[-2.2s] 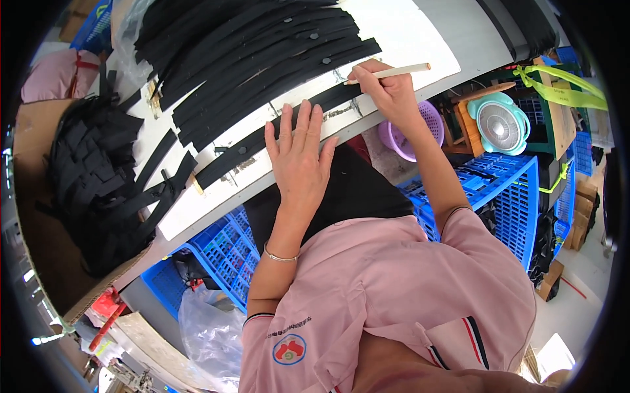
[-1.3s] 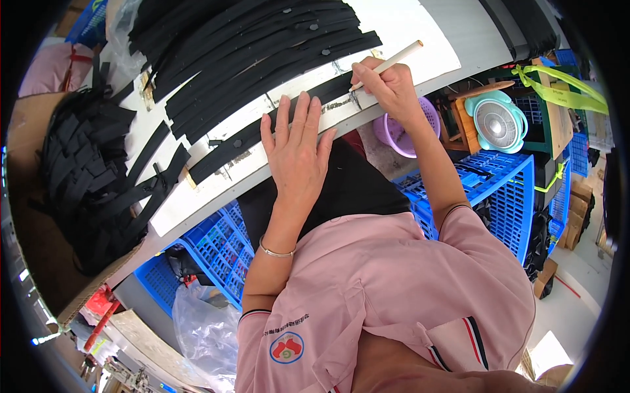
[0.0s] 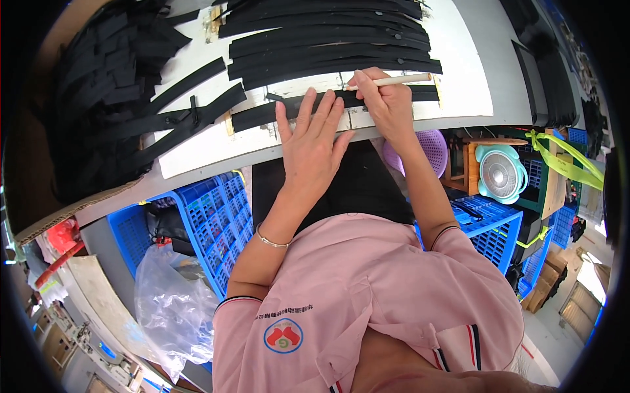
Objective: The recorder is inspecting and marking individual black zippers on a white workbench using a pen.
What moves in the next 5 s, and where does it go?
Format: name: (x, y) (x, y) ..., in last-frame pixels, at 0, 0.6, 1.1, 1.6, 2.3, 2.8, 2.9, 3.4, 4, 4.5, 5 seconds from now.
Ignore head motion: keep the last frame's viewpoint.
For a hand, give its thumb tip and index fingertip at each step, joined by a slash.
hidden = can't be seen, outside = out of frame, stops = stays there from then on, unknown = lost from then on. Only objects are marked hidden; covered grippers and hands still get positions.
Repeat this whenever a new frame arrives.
white marking pen: (390, 81) (384, 84) (392, 80) (394, 79) (311, 76) (315, 82) (309, 85) (323, 103) (350, 50) (380, 129) (430, 121)
black zipper: (333, 99) (331, 99) (333, 99) (330, 98) (330, 100) (333, 100) (334, 100) (332, 101) (323, 54) (334, 50) (334, 50)
black zipper: (186, 129) (186, 129) (186, 129) (186, 129) (186, 129) (186, 129) (186, 129) (186, 129) (189, 137) (274, 109) (333, 97)
left hand: (350, 133)/(341, 102) (349, 134)/(337, 103) (312, 121)/(281, 90) (297, 141)/(268, 112) (297, 139)/(270, 110) (297, 140)/(269, 113) (297, 139)/(269, 112) (294, 141)/(267, 113) (229, 111)/(233, 99) (349, 100)/(353, 86) (308, 136)/(292, 109)
right hand: (357, 76)/(350, 85) (354, 85)/(350, 99) (363, 79)/(355, 93) (366, 76)/(356, 91) (276, 85)/(278, 95) (277, 90)/(281, 98) (276, 97)/(280, 104) (283, 114)/(283, 113) (336, 46)/(332, 23) (363, 115)/(366, 93) (417, 111)/(422, 90)

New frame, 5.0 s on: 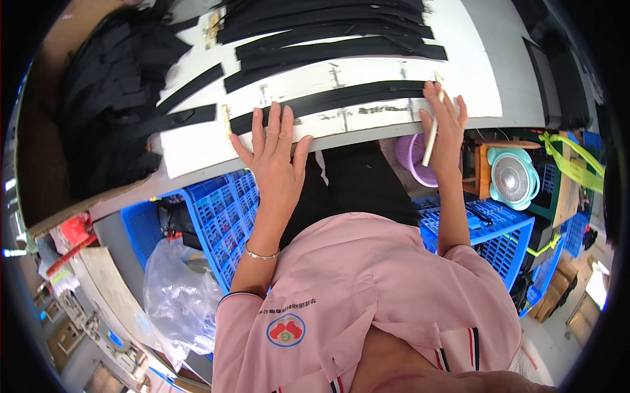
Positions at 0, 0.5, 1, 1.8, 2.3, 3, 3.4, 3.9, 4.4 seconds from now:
white marking pen: (434, 122) (438, 121) (315, 87) (311, 93) (383, 80) (382, 80) (390, 84) (381, 84) (450, 78)
black zipper: (330, 99) (327, 98) hidden hidden (326, 100) (327, 99) (330, 98) (332, 96) (345, 95)
left hand: (308, 138)/(290, 112) (288, 136)/(264, 112) unknown
right hand: (421, 112)/(425, 90) (425, 102)/(428, 81) (283, 93)/(277, 93) (279, 106)/(280, 110) (350, 75)/(339, 84) (349, 77)/(349, 83) (357, 81)/(351, 90) (349, 91)/(350, 101) (425, 71)/(415, 81)

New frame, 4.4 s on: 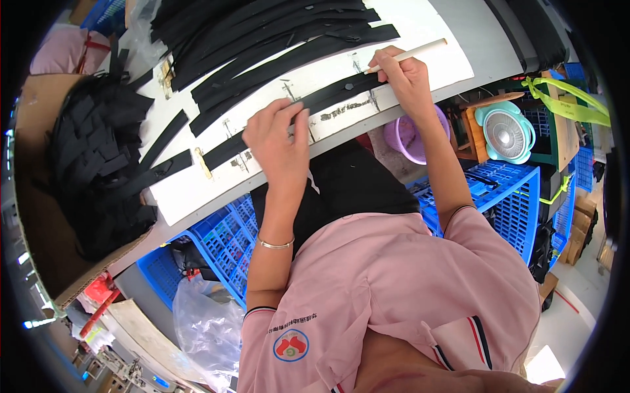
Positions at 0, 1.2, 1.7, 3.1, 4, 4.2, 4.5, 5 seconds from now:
white marking pen: (406, 55) (399, 62) (378, 78) (369, 110) (387, 118) (387, 118) (392, 118) (411, 102)
black zipper: (304, 106) (294, 111) (285, 113) (205, 62) stops
black zipper: (143, 182) (143, 182) (135, 186) (254, 138) (289, 115) (289, 112) (292, 108) (295, 108)
pile of black zippers: (259, 28) (259, 28) (259, 28) (259, 28) (211, 14) (185, 15) (199, 7) (178, 63)
left hand: (302, 115)/(299, 109) (359, 93)/(356, 82) (182, 171)/(175, 153) (322, 91)/(317, 81) outside outside (261, 5)/outside (298, 158)/(269, 117)
right hand: (378, 56)/(372, 69) (380, 69)/(373, 80) (348, 80)/(358, 60) (347, 96)/(345, 84) (367, 116)/(369, 95) (367, 119)/(370, 97) (373, 119)/(376, 97) (391, 104)/(393, 85)

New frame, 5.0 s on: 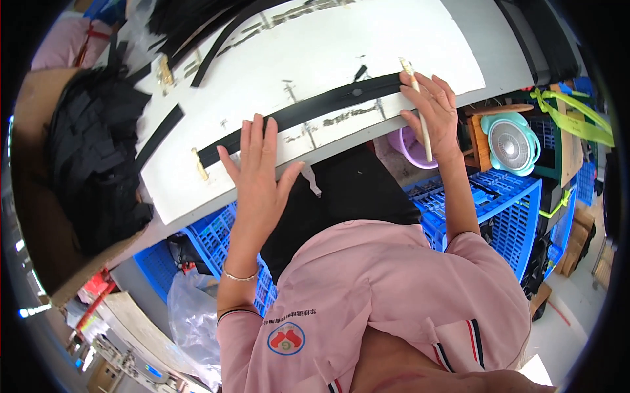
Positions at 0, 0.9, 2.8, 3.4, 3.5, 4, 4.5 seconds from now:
white marking pen: (420, 110) (368, 120) (349, 82) (347, 88) (345, 88) (402, 81) (419, 63)
black zipper: (299, 112) (268, 133) (290, 120) (289, 121) (290, 120) (296, 117) (305, 114)
left hand: (299, 161)/(271, 117) (269, 168)/(230, 147) (269, 171)/(229, 147) (314, 151)/(294, 124) (314, 151)/(294, 123) (308, 150)/(291, 122) (360, 111)/(355, 94)
right hand: (399, 111)/(403, 91) (326, 104)/(313, 88) (314, 85)/(311, 94) (314, 95)/(310, 106) (311, 98)/(312, 109) (370, 86)/(357, 96) (393, 59)/(379, 71)

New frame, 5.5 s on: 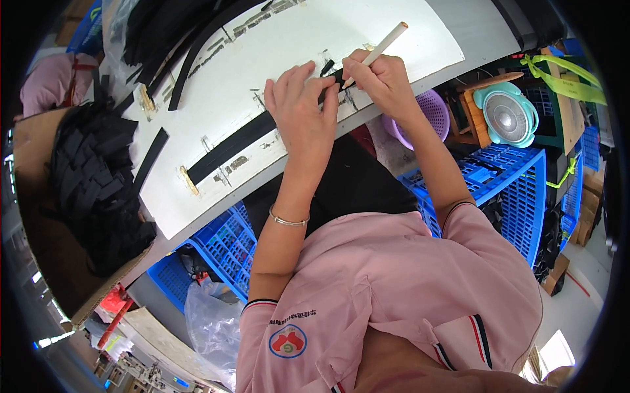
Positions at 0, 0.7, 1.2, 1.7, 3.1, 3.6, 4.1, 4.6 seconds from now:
white marking pen: (375, 54) (388, 59) (348, 73) (357, 120) (380, 57) (379, 58) (383, 54) (358, 61)
black zipper: (279, 115) (274, 116) (255, 72) (251, 65) stops
black zipper: (146, 167) (142, 175) (163, 190) (240, 150) (274, 118) (275, 120) (272, 120) (268, 122)
left hand: (334, 88)/(330, 83) (177, 145)/(160, 134) (180, 140)/(179, 137) (318, 89)/(313, 82) (329, 120)/(319, 98) (328, 120)/(320, 97) (316, 133)/(300, 112) (291, 144)/(275, 123)
right hand: (346, 61)/(344, 73) (348, 56)/(339, 57) (325, 70)/(321, 48) (335, 110)/(332, 94) (347, 64)/(342, 69) (347, 69)/(347, 78) (355, 65)/(351, 79) (321, 68)/(314, 79)

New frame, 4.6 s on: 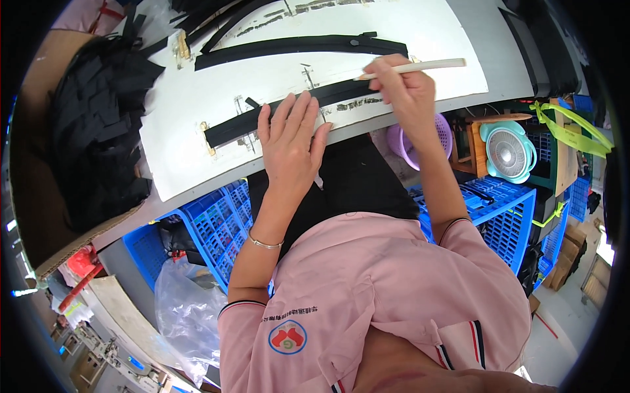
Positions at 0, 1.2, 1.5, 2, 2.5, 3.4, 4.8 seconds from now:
white marking pen: (411, 68) (356, 77) (365, 71) (369, 69) (281, 80) (272, 92) (350, 73)
black zipper: (311, 98) (307, 100) (308, 101) (307, 100) (304, 103) (303, 102) (306, 54)
left hand: (324, 127)/(316, 102) (329, 125)/(314, 102) (323, 134)/(300, 105) (277, 147)/(247, 125) (278, 146)/(250, 124) (275, 145)/(245, 124) (68, 70)/(72, 77)
right hand: (378, 64)/(367, 72) (326, 86)/(325, 92) (337, 79)/(331, 90) (339, 73)/(333, 83) (248, 101)/(250, 101) (249, 117)/(253, 116) (338, 64)/(331, 39)

